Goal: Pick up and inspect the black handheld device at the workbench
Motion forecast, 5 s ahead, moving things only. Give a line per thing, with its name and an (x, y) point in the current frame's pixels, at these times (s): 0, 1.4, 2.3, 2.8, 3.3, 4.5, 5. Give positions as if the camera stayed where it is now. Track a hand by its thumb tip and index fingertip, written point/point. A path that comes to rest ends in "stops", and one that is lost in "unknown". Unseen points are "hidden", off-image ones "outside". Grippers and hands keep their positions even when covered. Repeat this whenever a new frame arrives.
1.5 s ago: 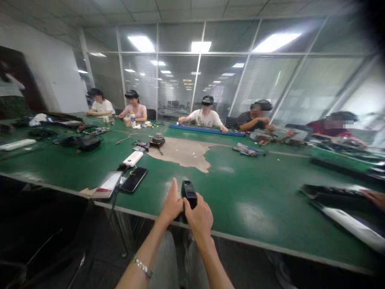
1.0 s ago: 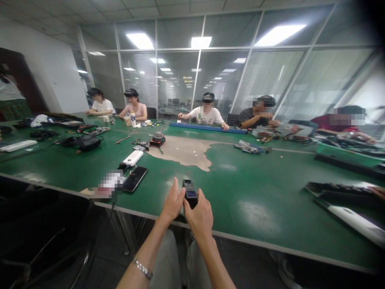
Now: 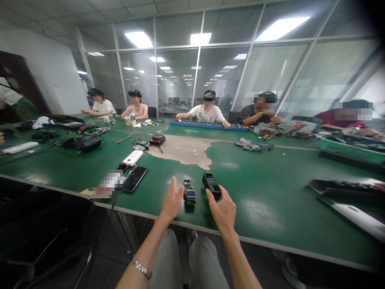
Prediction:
black device casing: (212, 185) (214, 194) (189, 190) (190, 192) (190, 193) (212, 192) (211, 194)
left hand: (182, 188)/(175, 178) (180, 189)/(172, 178) (180, 188)/(173, 178) (178, 190)/(181, 182) (178, 186)/(173, 177) unknown
right hand: (210, 190)/(218, 186) (212, 200)/(222, 195) (186, 196)/(194, 190) (185, 197)/(199, 188) (187, 198)/(197, 190) (213, 197)/(218, 191) (207, 200)/(222, 192)

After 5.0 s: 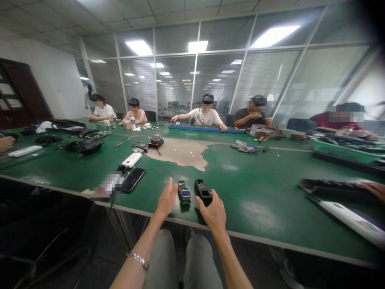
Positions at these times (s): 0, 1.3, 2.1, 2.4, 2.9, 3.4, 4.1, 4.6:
black device casing: (203, 192) (184, 186) (183, 193) (183, 192) (184, 192) (198, 184) (202, 192) (203, 193)
right hand: (199, 197)/(213, 190) (182, 189)/(189, 187) (180, 200)/(191, 190) (180, 197)/(192, 189) (182, 198)/(186, 191) (197, 191)/(205, 184) (199, 198)/(215, 189) (201, 199)/(208, 194)

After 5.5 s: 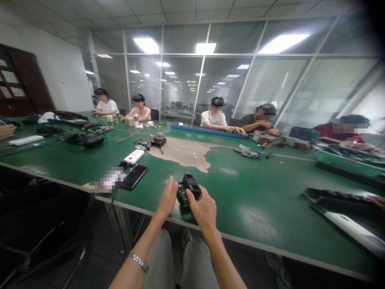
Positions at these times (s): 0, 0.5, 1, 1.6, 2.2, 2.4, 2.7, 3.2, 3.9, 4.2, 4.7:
black device casing: (191, 185) (186, 186) (186, 194) (186, 183) (187, 182) (192, 174) (202, 183) (204, 186) (204, 187) (203, 186) (197, 181)
circuit board module with small screen: (183, 196) (183, 196) (187, 196) (186, 185) stops
left hand: (177, 184)/(173, 177) (174, 183)/(171, 176) (176, 183)/(173, 176) (175, 171)/(175, 167) (181, 179)/(183, 177) (178, 180)/(181, 176) (178, 179)/(182, 177) (177, 177)/(182, 177) (178, 179)/(181, 179) stops
right hand: (191, 191)/(197, 186) (186, 191)/(191, 186) (185, 201)/(195, 190) (183, 187)/(194, 182) (185, 187)/(189, 183) (191, 182)/(198, 177) (202, 187)/(207, 185) (202, 190)/(214, 185) (203, 192)/(209, 188) (202, 191)/(208, 188) (199, 185)/(203, 182)

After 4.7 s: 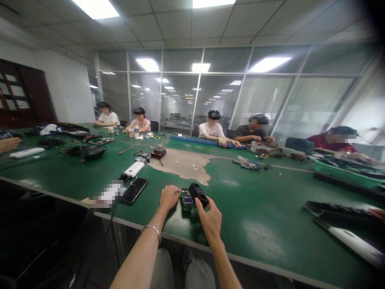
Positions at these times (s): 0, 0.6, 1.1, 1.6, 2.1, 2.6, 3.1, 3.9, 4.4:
black device casing: (198, 195) (186, 194) (185, 197) (187, 198) (188, 198) (198, 188) (203, 199) (204, 200) (195, 193)
left hand: (180, 193)/(182, 192) (178, 193)/(180, 192) (178, 188)/(180, 189) (175, 186)/(180, 187) (178, 185)/(180, 189) (178, 185)/(180, 190) (177, 189)/(180, 190) (175, 194)/(180, 192) (174, 193)/(179, 192)
right hand: (199, 199)/(204, 196) (185, 197)/(192, 195) (182, 202)/(194, 195) (186, 204)/(192, 199) (187, 204)/(191, 200) (198, 195)/(203, 190) (204, 205)/(209, 201) (202, 206)/(211, 202) (195, 199)/(201, 197)

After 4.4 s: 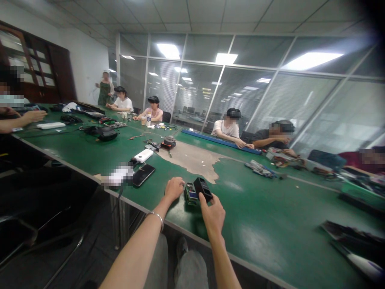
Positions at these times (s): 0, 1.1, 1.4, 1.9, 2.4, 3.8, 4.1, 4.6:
black device casing: (203, 189) (191, 193) (192, 192) (196, 186) (209, 196) (198, 189) (193, 188) (191, 193)
right hand: (203, 195)/(208, 194) (188, 197)/(201, 193) (189, 196)/(199, 194) (196, 191)/(202, 188) (208, 200)/(214, 198) (197, 193)/(204, 191) (193, 192)/(200, 190) (188, 198)/(201, 193)

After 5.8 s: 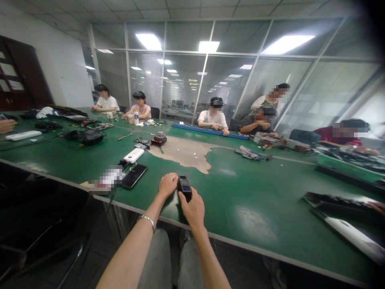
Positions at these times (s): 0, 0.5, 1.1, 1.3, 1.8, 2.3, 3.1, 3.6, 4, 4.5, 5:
black device casing: (185, 187) (185, 187) (200, 182) (202, 186) (201, 188) (202, 189) (202, 188) (196, 180) (188, 181) (186, 187) (185, 188)
right hand: (183, 193)/(189, 187) (183, 193)/(188, 187) (200, 187)/(205, 183) (202, 191)/(207, 187) (199, 194)/(208, 189) (200, 195)/(208, 189) (200, 194)/(206, 190) (196, 187)/(201, 183) (187, 185)/(193, 183) (184, 192)/(191, 188) (182, 193)/(190, 188)

